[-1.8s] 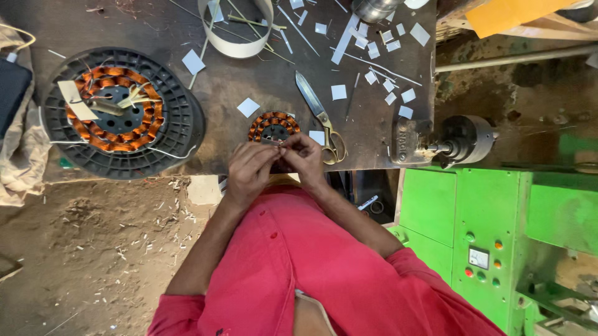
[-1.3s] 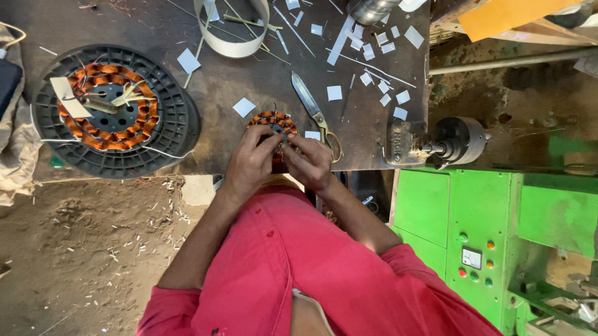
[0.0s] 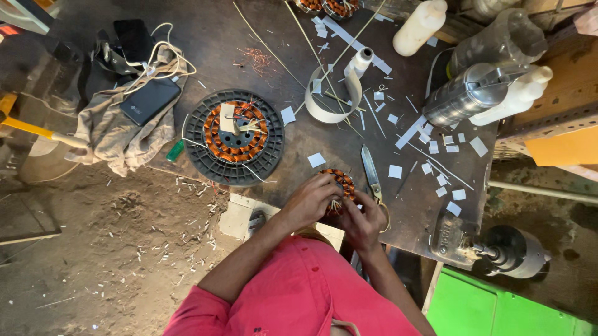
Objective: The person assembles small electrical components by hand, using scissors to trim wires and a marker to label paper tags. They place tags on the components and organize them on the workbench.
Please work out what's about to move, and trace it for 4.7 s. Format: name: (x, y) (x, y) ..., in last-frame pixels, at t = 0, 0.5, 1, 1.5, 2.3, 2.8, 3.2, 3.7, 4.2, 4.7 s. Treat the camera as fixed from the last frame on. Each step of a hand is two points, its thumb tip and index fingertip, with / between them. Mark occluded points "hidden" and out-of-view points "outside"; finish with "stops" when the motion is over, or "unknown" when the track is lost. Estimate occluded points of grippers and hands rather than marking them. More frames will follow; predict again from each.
right hand: (346, 204)/(348, 197) (347, 200)/(347, 196) (344, 203)/(349, 200) (348, 204)/(350, 202) (344, 201)/(340, 202) (343, 201)/(339, 201) (341, 204)/(339, 204) (339, 206)/(342, 203) (342, 206)/(339, 209) (342, 206)/(337, 209)

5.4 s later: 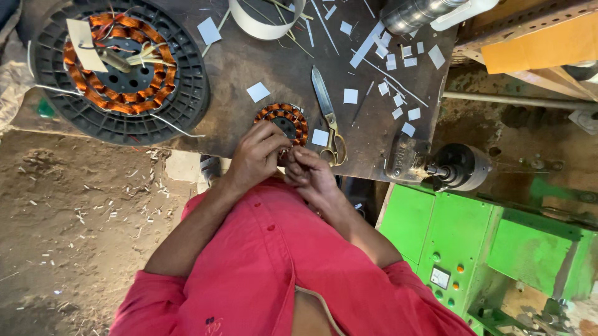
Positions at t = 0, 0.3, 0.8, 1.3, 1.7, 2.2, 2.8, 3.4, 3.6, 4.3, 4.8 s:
small copper-wound fan stator: (281, 128) (275, 126) (273, 127) (226, 51) (208, 25) (217, 28) stops
copper-wound fan stator with red and black leads: hidden hidden hidden outside outside outside outside (265, 105) (268, 103) (271, 109) (271, 109)
thin dark marker pen: (363, 103) (363, 103) (363, 103) (363, 103) (363, 103) (363, 103) (363, 103) (363, 103) (363, 103) (377, 114) (376, 120)
left hand: (279, 145)/(285, 143) (277, 145)/(285, 139) (284, 155)/(280, 148) (254, 159)/(245, 157) (242, 122)/(236, 122) (245, 118)/(237, 124) (247, 108)/(241, 110) (264, 139)/(244, 108) (266, 142)/(249, 116) (362, 148)/(361, 106) (362, 143)/(362, 114)
right hand: (298, 153)/(296, 160) (304, 170)/(299, 186) (273, 146)/(273, 127) (211, 47)/(226, 52) (226, 34)/outside outside outside (272, 109)/(270, 98) (275, 108)/(275, 92) (381, 105)/(383, 102) (361, 102)/(364, 105)

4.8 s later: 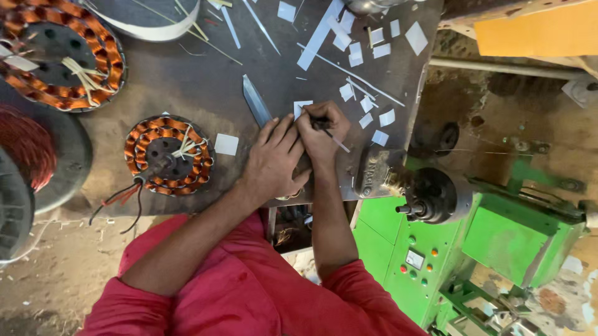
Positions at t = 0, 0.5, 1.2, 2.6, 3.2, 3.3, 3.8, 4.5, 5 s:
thin dark marker pen: (327, 133) (332, 141) stops
left hand: (307, 171)/(305, 134) (308, 165)/(304, 134) (310, 165)/(303, 137) (307, 162)/(301, 137) stops
right hand: (306, 112)/(310, 116) (307, 113)/(315, 119) (311, 111)/(318, 119) (311, 115)/(320, 122) (310, 110)/(315, 116) (313, 110)/(317, 115) (310, 111)/(318, 118) (306, 113)/(310, 119) (305, 112)/(314, 122)

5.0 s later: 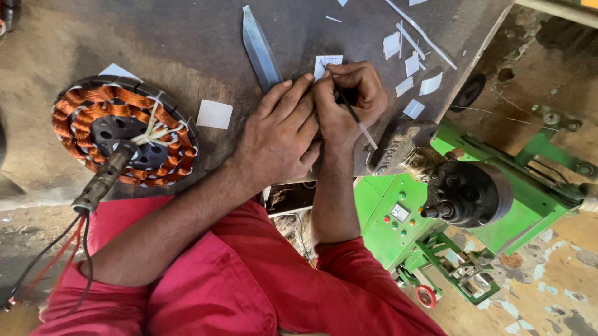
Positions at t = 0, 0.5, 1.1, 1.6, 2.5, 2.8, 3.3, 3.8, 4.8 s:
thin dark marker pen: (354, 114) (357, 116) (356, 115) (356, 115) (357, 117) (358, 117) (376, 120) (360, 123) (322, 261)
small white paper tag: (328, 67) (330, 65) (330, 66) (330, 64) (331, 66) (332, 67) (339, 64) (336, 64) (335, 26)
left hand: (321, 137)/(317, 107) (321, 134)/(319, 105) (321, 134)/(318, 105) (320, 134)/(320, 103) (323, 134)/(320, 104) (323, 133)/(317, 105) (324, 140)/(328, 101) (323, 152)/(338, 108) (271, 254)/(282, 233)
right hand: (329, 72)/(339, 89) (330, 72)/(340, 88) (331, 72)/(342, 87) (331, 73)/(342, 89) (333, 76)/(342, 89) (332, 77)/(342, 91) (351, 70)/(359, 84) (347, 87)/(350, 94) (301, 234)/(301, 219)

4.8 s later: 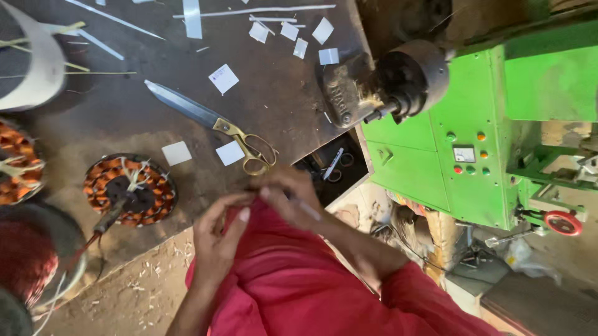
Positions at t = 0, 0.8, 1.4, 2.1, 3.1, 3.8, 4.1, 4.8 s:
thin dark marker pen: (299, 203) (263, 120) (255, 110) (274, 121) (276, 120) (279, 119) (277, 119) (284, 118)
small white paper tag: (222, 78) (222, 78) (231, 98) (240, 102) (243, 103) stops
left hand: (247, 212)/(249, 197) (262, 188)/(244, 129) (262, 137)/(235, 112) (262, 138)/(237, 110) (258, 139)/(239, 114) (257, 136)/(237, 112) (257, 135)/(237, 112) (259, 137)/(242, 114)
right hand: (265, 192)/(260, 183) (256, 123)/(250, 95) (240, 104)/(233, 94) (247, 109)/(258, 110) (250, 109)/(259, 109) (254, 107)/(261, 106) (252, 108)/(260, 107) (258, 101)/(266, 100)

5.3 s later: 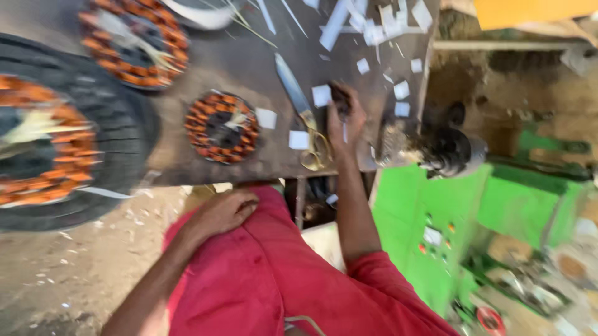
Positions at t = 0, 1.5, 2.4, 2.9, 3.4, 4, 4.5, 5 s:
thin dark marker pen: (343, 121) (318, 175) (290, 231) (226, 253) (201, 264) (182, 246) (260, 206) (306, 173)
small white paper tag: (321, 95) (257, 183) (230, 167) (170, 185) (148, 203) (138, 195) (224, 164) (261, 148)
left hand: (253, 209)/(254, 207) (260, 202)/(248, 176) (232, 175)/(243, 153) (174, 193)/(185, 166) (143, 213)/(149, 185) (141, 201)/(156, 177) (225, 179)/(233, 158) (261, 156)/(270, 138)
right hand: (333, 103)/(337, 87) (277, 169)/(273, 167) (251, 203)/(248, 196) (181, 218)/(174, 210) (152, 218)/(145, 219) (151, 226)/(148, 218) (253, 195)/(248, 194) (282, 160)/(286, 158)

